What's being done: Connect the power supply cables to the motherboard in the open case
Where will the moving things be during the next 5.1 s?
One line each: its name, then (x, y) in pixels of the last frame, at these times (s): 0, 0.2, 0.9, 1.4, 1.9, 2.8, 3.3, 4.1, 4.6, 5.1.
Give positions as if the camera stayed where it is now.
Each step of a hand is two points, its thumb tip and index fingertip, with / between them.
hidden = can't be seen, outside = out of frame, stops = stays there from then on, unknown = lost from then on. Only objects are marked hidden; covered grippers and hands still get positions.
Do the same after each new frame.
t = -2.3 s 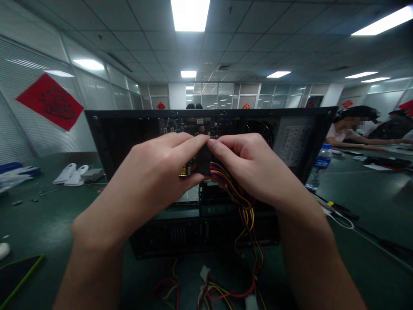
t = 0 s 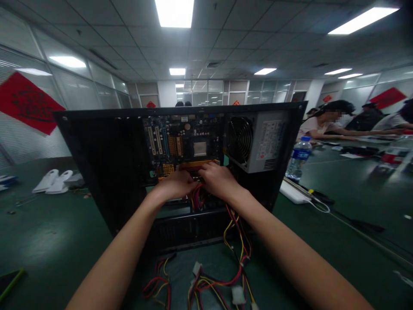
multicolored power cable bundle with black connector: (196, 184) (197, 185) (197, 183) (198, 184) (197, 184) (200, 183) (202, 184) (204, 185) (204, 189) (207, 195)
left hand: (198, 184)/(190, 195) (198, 185)/(190, 196) (196, 184)/(191, 191) (195, 184)/(191, 191) (197, 184)/(191, 191) (195, 179)/(190, 183) (195, 179)/(191, 183) (199, 181)/(197, 181) (200, 193)/(204, 187) unknown
right hand: (204, 180)/(202, 178) (207, 180)/(202, 176) (206, 182)/(202, 178) (205, 181)/(201, 179) (202, 183)/(200, 178) (211, 180)/(207, 178) (211, 179)/(208, 179) (212, 180)/(208, 180) (204, 191)/(187, 179) (203, 196)/(197, 194)

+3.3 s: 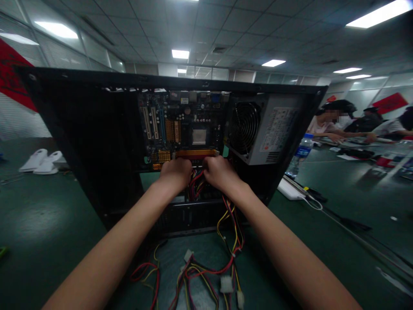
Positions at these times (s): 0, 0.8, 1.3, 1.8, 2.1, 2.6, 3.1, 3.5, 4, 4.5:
multicolored power cable bundle with black connector: (197, 174) (200, 175) (199, 179) (202, 185) (203, 191) (203, 180) (201, 172) (200, 171) (202, 162) (201, 155)
left hand: (191, 169)/(186, 172) (195, 170)/(192, 170) (195, 183)/(200, 178) unknown
right hand: (208, 169)/(204, 169) (208, 170)/(205, 170) (200, 181)/(183, 168) (199, 186)/(192, 184) (201, 200)/(206, 201) (200, 177)/(196, 182) (201, 162)/(202, 173) (196, 165)/(198, 173) (207, 146)/(204, 161) (203, 147)/(206, 161)

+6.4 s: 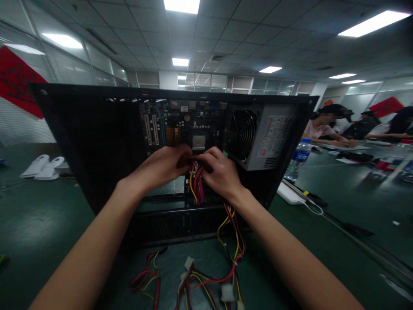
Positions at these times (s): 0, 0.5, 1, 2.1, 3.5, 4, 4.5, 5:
multicolored power cable bundle with black connector: (195, 166) (196, 167) (195, 169) (195, 176) stops
left hand: (189, 166)/(190, 160) (187, 162)/(190, 160) (187, 164)/(190, 163) (189, 175)/(189, 175) unknown
right hand: (202, 166)/(195, 159) (204, 166)/(196, 159) (203, 169)/(195, 163) (203, 179)/(200, 175) (202, 179)/(199, 177) (202, 179)/(199, 176) (202, 178)/(199, 177) (204, 175)/(199, 176)

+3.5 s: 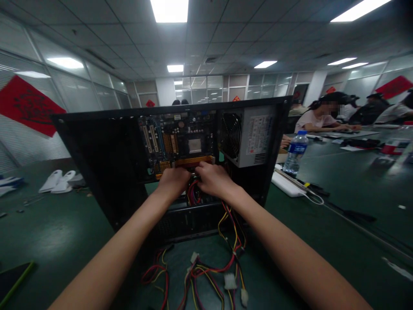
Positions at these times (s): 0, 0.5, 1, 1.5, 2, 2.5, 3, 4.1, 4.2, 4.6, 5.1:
right hand: (202, 180)/(199, 178) (201, 179)/(199, 177) (201, 179)/(198, 178) (203, 176)/(198, 177) (202, 177)/(199, 176) (200, 179)/(197, 175) (199, 177)/(196, 173) (206, 174)/(203, 175) (207, 173)/(203, 174) (206, 174)/(203, 175) (199, 174)/(202, 174)

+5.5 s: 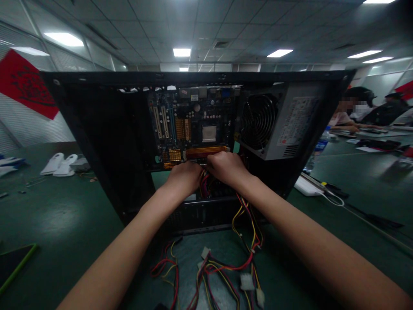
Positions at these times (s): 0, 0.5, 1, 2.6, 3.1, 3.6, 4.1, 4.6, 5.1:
left hand: (199, 173)/(200, 175) (202, 171)/(200, 167) (201, 183)/(200, 181) (198, 183)/(204, 186) (202, 182)/(205, 184) (210, 183)/(206, 177) (205, 186)/(209, 159) (207, 164)/(207, 152) (200, 170)/(210, 146)
right hand: (207, 165)/(210, 165) (206, 162)/(207, 164) (203, 178)/(193, 172) (222, 201)/(220, 205) (223, 203)/(223, 206) (207, 182)/(207, 184) (208, 160)/(210, 169) (210, 158)/(202, 158) (201, 168)/(200, 175)

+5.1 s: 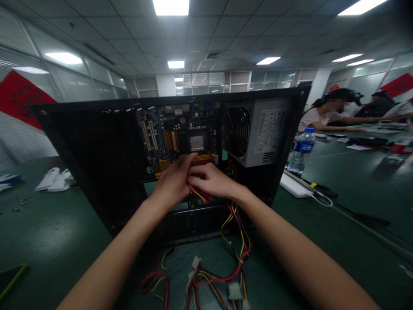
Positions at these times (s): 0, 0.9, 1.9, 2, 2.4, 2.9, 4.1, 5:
multicolored power cable bundle with black connector: (192, 181) (192, 170) (192, 176) (191, 177) (191, 182) (194, 172) (194, 177) (198, 180)
left hand: (189, 180)/(197, 156) (189, 166)/(194, 156) (187, 173)/(198, 157) (188, 173)/(199, 158) (186, 176)/(201, 160) (186, 166)/(192, 160) (193, 171)/(194, 180) (193, 180)/(191, 191)
right hand: (189, 179)/(188, 185) (200, 167)/(195, 165) (196, 170)/(189, 169) (195, 171)/(188, 170) (192, 174)/(190, 176) (200, 166)/(196, 163) (199, 171)/(196, 169) (206, 178)/(202, 172)

